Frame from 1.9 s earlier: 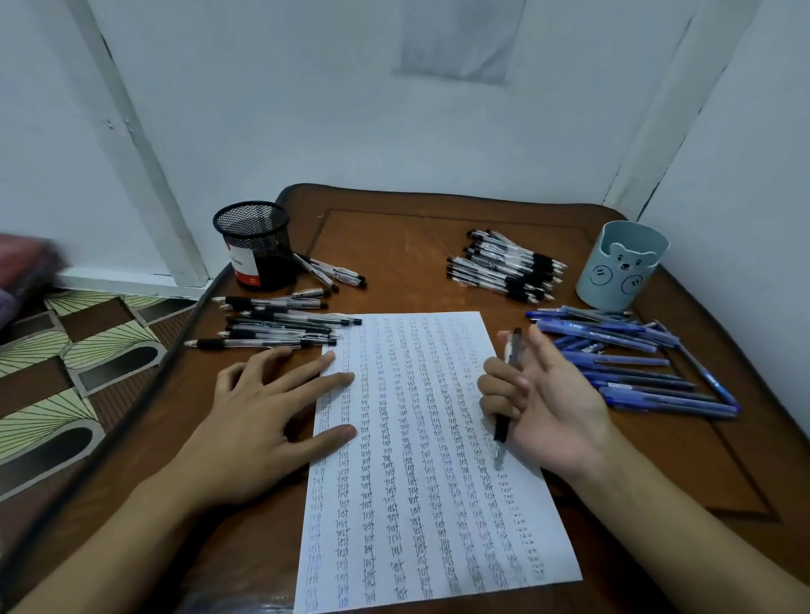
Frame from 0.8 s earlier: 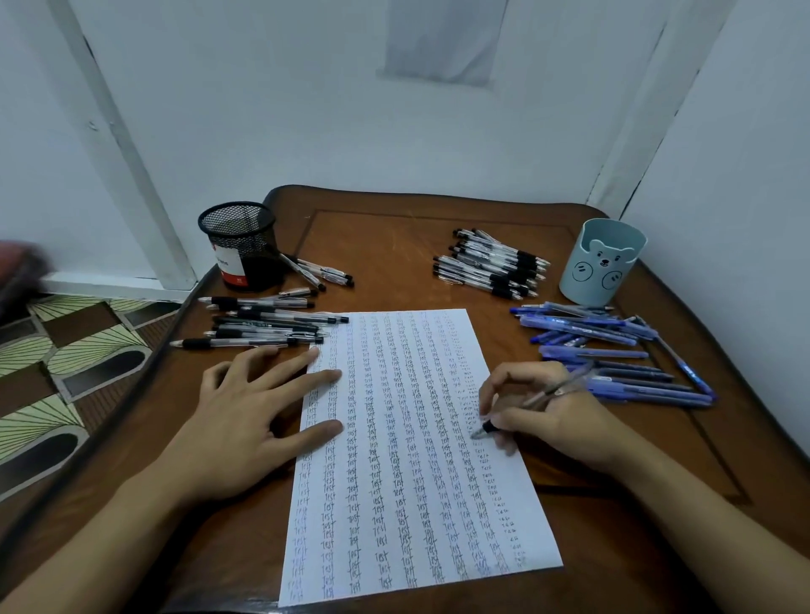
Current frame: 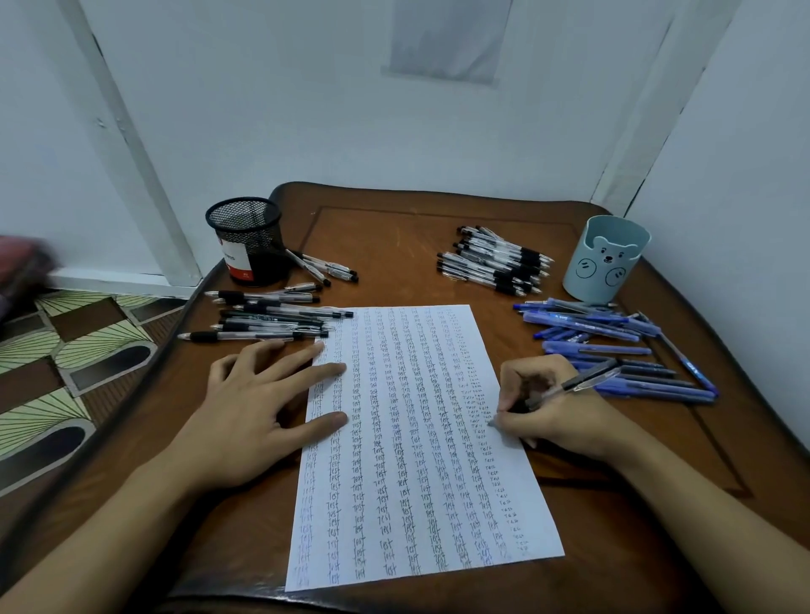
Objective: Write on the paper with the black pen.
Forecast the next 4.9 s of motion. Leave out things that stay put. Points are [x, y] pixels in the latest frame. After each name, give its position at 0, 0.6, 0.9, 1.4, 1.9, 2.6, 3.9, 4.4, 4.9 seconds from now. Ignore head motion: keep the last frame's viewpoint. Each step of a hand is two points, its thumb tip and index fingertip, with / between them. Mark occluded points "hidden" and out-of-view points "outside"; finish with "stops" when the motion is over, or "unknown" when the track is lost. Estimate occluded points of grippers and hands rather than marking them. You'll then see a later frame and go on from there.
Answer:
clear pen with black grip: [557, 392] [560, 390] [559, 390] [560, 389] [560, 388] [512, 353] hidden hidden hidden
clear pen with black grip: [301, 311] [301, 311] [301, 311] [301, 311] [301, 311] [301, 311] [301, 311] [310, 301] [447, 290]
left hand: [338, 418]/[346, 362] [337, 417]/[346, 361] [337, 417]/[346, 360] [338, 418]/[345, 359] [336, 418]/[345, 360] [338, 419]/[346, 359] [330, 400]/[327, 349] stops
right hand: [492, 421]/[515, 414] [493, 420]/[521, 411] [493, 422]/[520, 413] [495, 421]/[521, 411] [496, 418]/[525, 411] [488, 305]/[486, 339] [372, 306]/[367, 293] [362, 300]/[356, 301] [493, 261]/[483, 265]

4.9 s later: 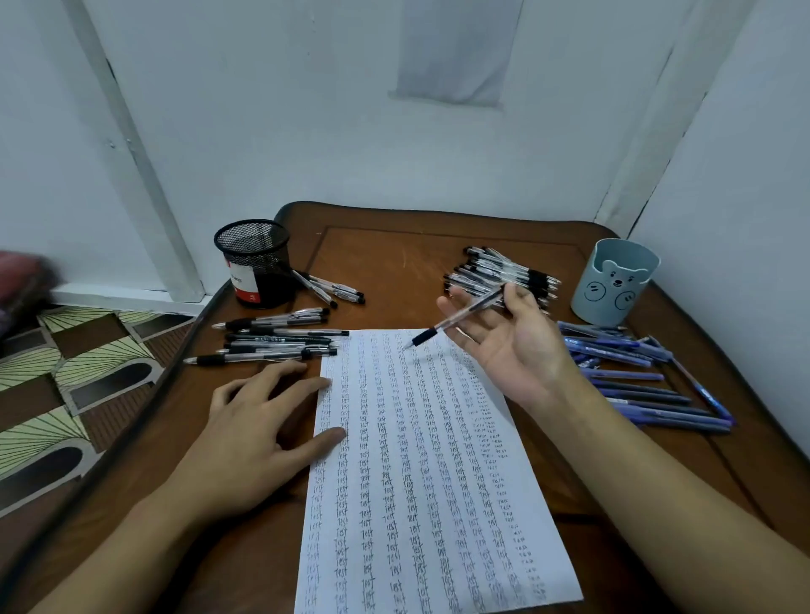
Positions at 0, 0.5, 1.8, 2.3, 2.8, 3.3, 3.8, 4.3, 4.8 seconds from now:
clear pen with black grip: [458, 317] [534, 421] [542, 403] [560, 416] [568, 423] [572, 428] [572, 427] [572, 424] [577, 420]
left hand: [338, 432]/[334, 380] [345, 443]/[352, 385] stops
right hand: [504, 286]/[494, 290] [534, 338]/[507, 356] [488, 426]/[512, 409] [491, 446]/[495, 438] [499, 461]/[513, 453] [498, 464]/[514, 457] [499, 464]/[516, 455] [500, 462]/[520, 455] [501, 458]/[525, 453]

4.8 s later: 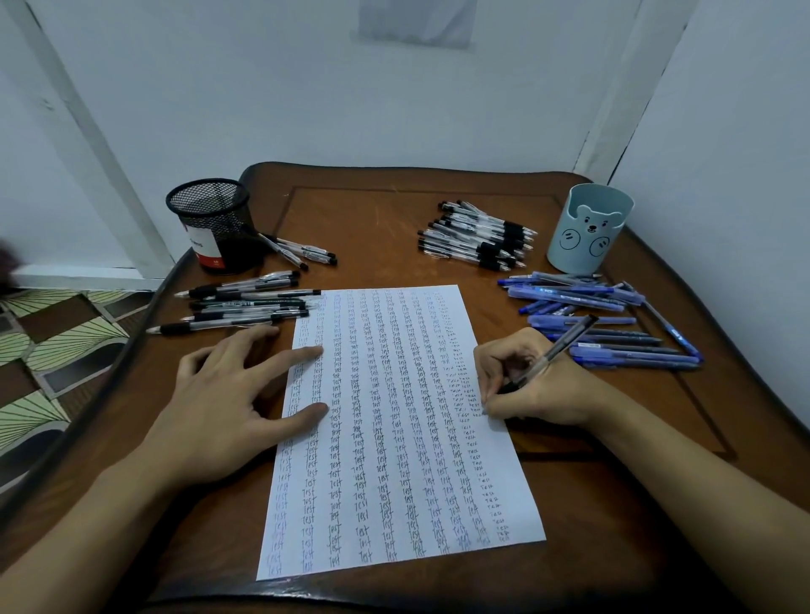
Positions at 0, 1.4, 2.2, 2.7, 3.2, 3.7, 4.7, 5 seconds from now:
clear pen with black grip: [544, 361] [472, 270] [458, 270] stops
clear pen with black grip: [267, 295] [267, 295] [269, 288] [331, 259] [497, 351] [508, 320] [544, 358] [544, 361]
left hand: [318, 405]/[322, 345] [321, 397]/[324, 339] [313, 390]/[305, 339] [310, 387]/[315, 341] [311, 390]/[319, 345] stops
right hand: [475, 405]/[496, 397] [441, 262]/[456, 289] [328, 290]/[319, 279] [374, 249]/[364, 243] [498, 278]/[476, 295] [517, 295]/[469, 323] [475, 397]/[495, 389] [476, 400]/[498, 391]

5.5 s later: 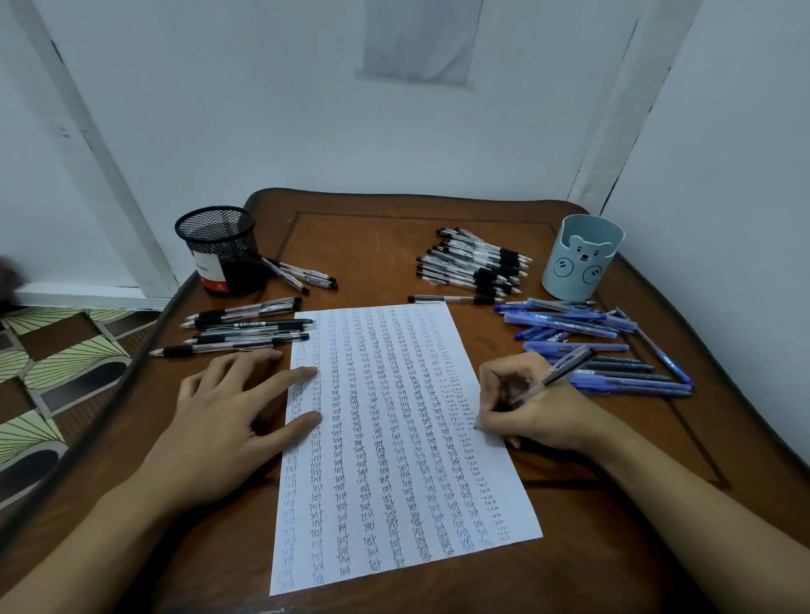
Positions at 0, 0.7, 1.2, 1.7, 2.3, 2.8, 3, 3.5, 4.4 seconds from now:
clear pen with black grip: [456, 299] [456, 299] [456, 299] [456, 299] [456, 299] [439, 287] [442, 280] [459, 291] [459, 291]
clear pen with black grip: [539, 386] [539, 388] [539, 384] [512, 341] [454, 275] hidden hidden hidden hidden
clear pen with black grip: [305, 277] [305, 277] [305, 277] [305, 277] [305, 277] [305, 277] [305, 277] [304, 274] [332, 279]
left hand: [310, 415]/[318, 372] [309, 414]/[318, 372] [311, 414]/[319, 372] [311, 412]/[308, 361] [312, 413]/[309, 361] [313, 413]/[308, 362] [314, 414]/[301, 355] [297, 398]/[304, 358] [296, 398]/[312, 360]
right hand: [475, 421]/[497, 416] [477, 424]/[498, 416] [475, 419]/[503, 412] [490, 295]/[485, 318] [432, 273]/[436, 261] [434, 294]/[430, 286] [429, 283]/[422, 278] [329, 290]/[321, 283] [360, 283]/[360, 284]

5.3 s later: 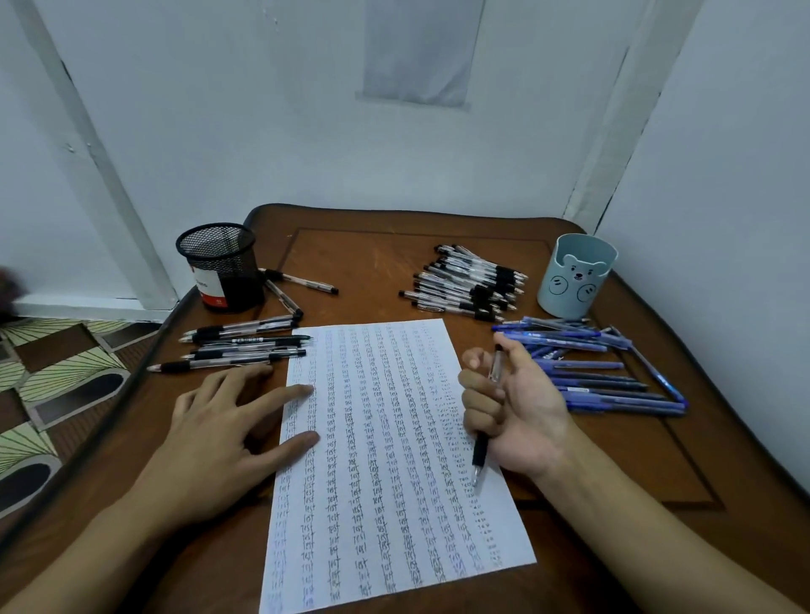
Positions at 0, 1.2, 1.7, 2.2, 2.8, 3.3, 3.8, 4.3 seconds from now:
clear pen with black grip: [487, 415] [530, 410] [533, 417] [532, 415] [533, 413] [535, 411] [537, 402] [488, 274]
right hand: [487, 334]/[479, 364] [467, 443]/[468, 436] [467, 452]/[480, 446] [468, 454]/[480, 449] [470, 452]/[485, 442] [469, 448]/[489, 442] [468, 438]/[496, 439] [472, 264]/[471, 287]

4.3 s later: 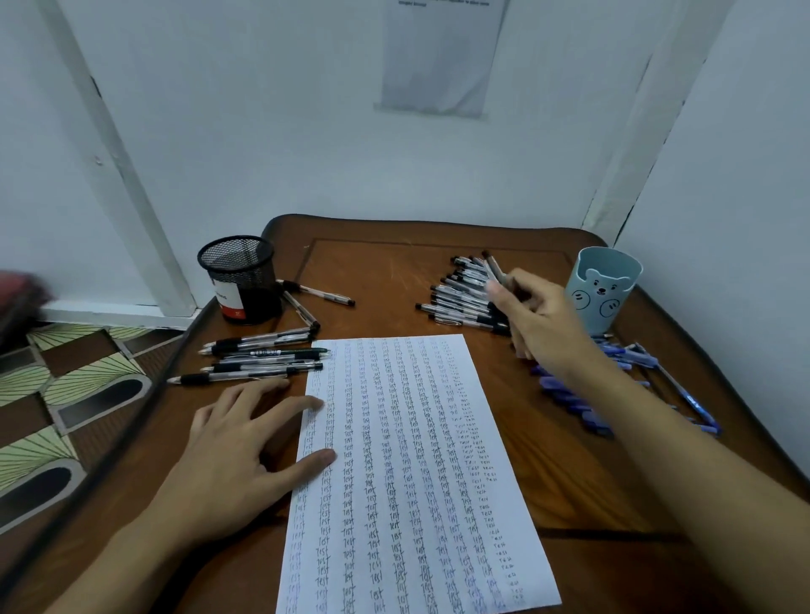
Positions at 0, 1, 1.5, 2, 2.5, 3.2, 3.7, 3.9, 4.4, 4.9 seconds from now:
clear pen with black grip: [316, 292] [309, 287] [352, 288] [525, 396] [523, 432] [547, 452] [567, 454] [564, 453] stops
right hand: [492, 279]/[490, 302] [351, 301]/[332, 291] [380, 289]/[385, 281] [550, 320]/[517, 335] [525, 343]/[484, 356] [493, 460]/[492, 457] [489, 479]/[508, 471] [489, 483]/[512, 474] stops

